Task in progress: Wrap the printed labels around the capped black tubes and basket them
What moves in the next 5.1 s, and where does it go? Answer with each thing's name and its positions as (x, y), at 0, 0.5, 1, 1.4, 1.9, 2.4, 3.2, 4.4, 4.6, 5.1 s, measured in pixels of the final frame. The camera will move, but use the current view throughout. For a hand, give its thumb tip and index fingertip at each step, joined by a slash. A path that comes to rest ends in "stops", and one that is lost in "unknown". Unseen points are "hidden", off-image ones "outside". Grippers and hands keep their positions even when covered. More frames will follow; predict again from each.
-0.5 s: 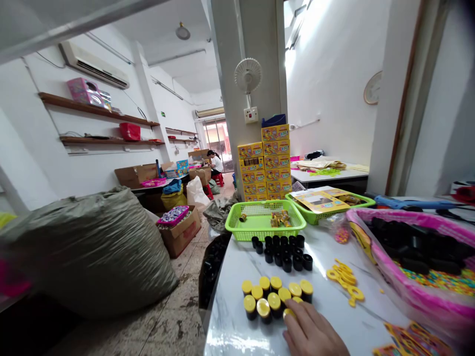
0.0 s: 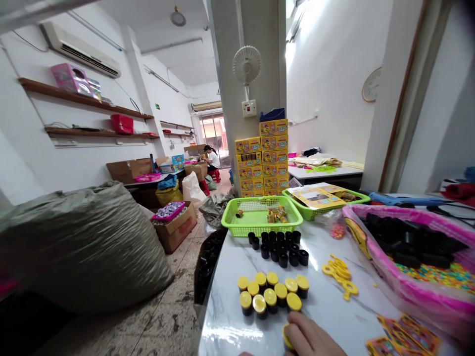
yellow printed label sleeve: hidden outside (293, 355) outside outside outside outside outside outside (310, 341)
black tube with yellow cap: (301, 332) outside outside outside outside outside outside outside outside (310, 337)

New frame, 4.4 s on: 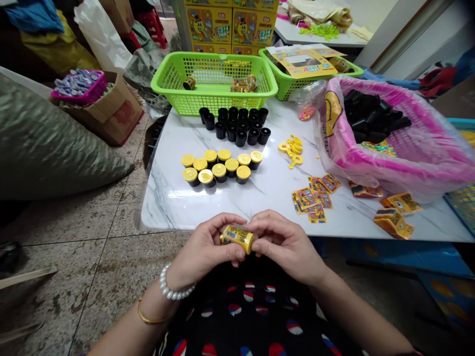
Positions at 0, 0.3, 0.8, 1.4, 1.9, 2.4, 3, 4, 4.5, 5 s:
yellow printed label sleeve: (235, 235) (236, 240) (243, 205) hidden hidden hidden hidden hidden hidden hidden
black tube with yellow cap: (240, 237) (240, 242) (245, 205) hidden hidden hidden hidden hidden hidden hidden
yellow printed label sleeve: hidden hidden hidden hidden (301, 193) (288, 199) (224, 227) (228, 229) (223, 225) (219, 229)
left hand: (251, 253)/(247, 229) (251, 252)/(246, 242) (237, 242)/(235, 227) (201, 236)/(205, 232) (253, 245)/(249, 239) (247, 236)/(244, 232) (219, 238)/(218, 234) (212, 233)/(214, 233) (223, 235)/(220, 232) (217, 232)/(213, 240)
right hand: (250, 247)/(246, 231) (251, 246)/(248, 236) (257, 206)/(240, 195) (275, 158)/(272, 161) (301, 189)/(302, 191) (291, 200)/(291, 204) (226, 231)/(225, 234) (228, 225)/(229, 228) (224, 225)/(224, 231) (244, 182)/(246, 185)

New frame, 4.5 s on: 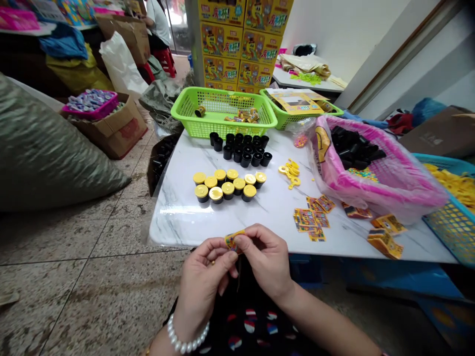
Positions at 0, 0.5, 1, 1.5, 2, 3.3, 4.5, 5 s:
yellow printed label sleeve: (235, 239) (232, 243) (232, 237) (230, 239) (232, 241) (235, 252) (243, 262) (241, 260)
black tube with yellow cap: (249, 193) (250, 196) (251, 227) (250, 235) (251, 240) (243, 252) (249, 264) (248, 262)
left hand: (236, 248)/(230, 247) (231, 246)/(225, 254) (228, 236)/(226, 244) (227, 237)/(227, 244) (227, 237)/(225, 246) (249, 263)/(244, 245) (258, 269)/(254, 255) (252, 264)/(252, 255)
right hand: (236, 239)/(236, 246) (252, 199)/(255, 202) (256, 225)/(254, 217) (252, 245)/(257, 228) (254, 252)/(258, 233) (252, 262)/(253, 248) (253, 264)/(256, 256) (260, 273)/(256, 257)

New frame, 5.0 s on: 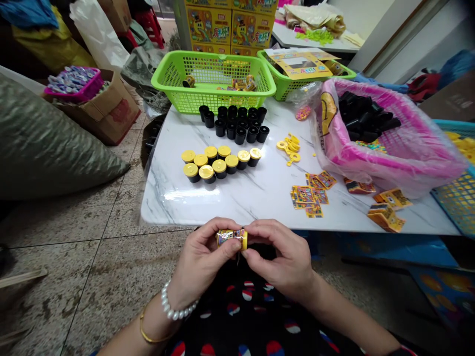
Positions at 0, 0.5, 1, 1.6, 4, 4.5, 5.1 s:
yellow printed label sleeve: (229, 238) (229, 246) (258, 255) (254, 285) (222, 185) (229, 182) (226, 166)
black tube with yellow cap: (237, 239) (242, 253) (263, 257) (258, 283) (223, 191) (230, 188) (229, 171)
left hand: (241, 242)/(241, 233) (247, 240)/(235, 245) (259, 227)/(261, 249) (249, 272)/(258, 274) unknown
right hand: (249, 250)/(244, 235) (253, 264)/(251, 248) (269, 258)/(268, 247) (267, 283)/(258, 277) (228, 212)/(207, 201) (235, 205)/(215, 189) (232, 177)/(221, 163)

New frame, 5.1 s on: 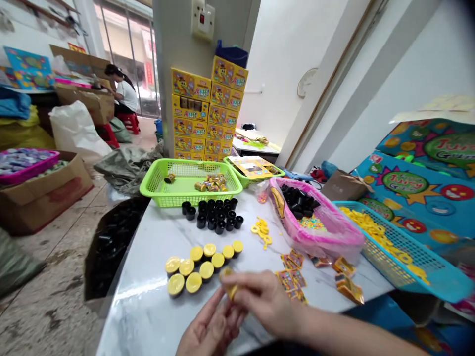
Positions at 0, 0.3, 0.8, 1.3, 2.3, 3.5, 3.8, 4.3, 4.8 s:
yellow printed label sleeve: hidden hidden (285, 280) (288, 283) (239, 323) (224, 332) (220, 342) (224, 327) (225, 322)
black tube with yellow cap: (237, 248) (237, 248) (237, 248) (237, 248) (237, 248) (237, 248) (253, 261) (244, 314) (247, 312)
left hand: (224, 312)/(228, 290) (230, 304)/(231, 289) (257, 333)/(255, 330) (259, 334)/(254, 327) (229, 346)/(227, 341) (223, 344)/(219, 352) (218, 337)/(215, 353) (224, 327)/(219, 339) (226, 320)/(221, 330)
right hand: (235, 292)/(222, 276) (227, 182)/(224, 170) (289, 283)/(286, 281) (285, 270)/(286, 273) (241, 322)/(245, 316) (247, 262)/(239, 253) (253, 266)/(249, 252) (254, 313)/(247, 298) (255, 316)/(252, 303)

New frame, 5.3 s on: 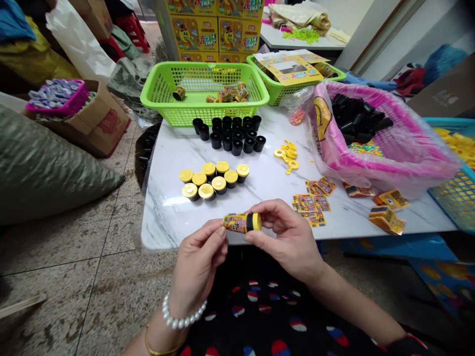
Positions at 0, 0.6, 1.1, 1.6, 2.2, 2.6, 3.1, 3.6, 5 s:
yellow printed label sleeve: (235, 222) (232, 236) (238, 232) (236, 232) (234, 222) (221, 235) (227, 176) hidden hidden
black tube with yellow cap: (250, 222) (242, 236) (245, 233) (243, 232) (240, 224) (229, 239) (230, 176) hidden hidden
yellow printed label sleeve: hidden hidden hidden hidden hidden hidden hidden (301, 204) (251, 213)
left hand: (226, 226)/(227, 222) (242, 242)/(240, 227) (245, 241)/(241, 223) (244, 239)/(245, 225) (247, 226)/(246, 218) (229, 223)/(232, 227) (228, 216)/(229, 208) (241, 223)/(242, 224) (249, 227)/(247, 224)
right hand: (246, 235)/(254, 216) (253, 251)/(246, 231) (254, 245)/(253, 227) (248, 240)/(247, 226) (245, 239)/(243, 220) (231, 246)/(229, 230) (234, 173)/(232, 169) (296, 186)/(292, 184) (258, 211)/(260, 212)

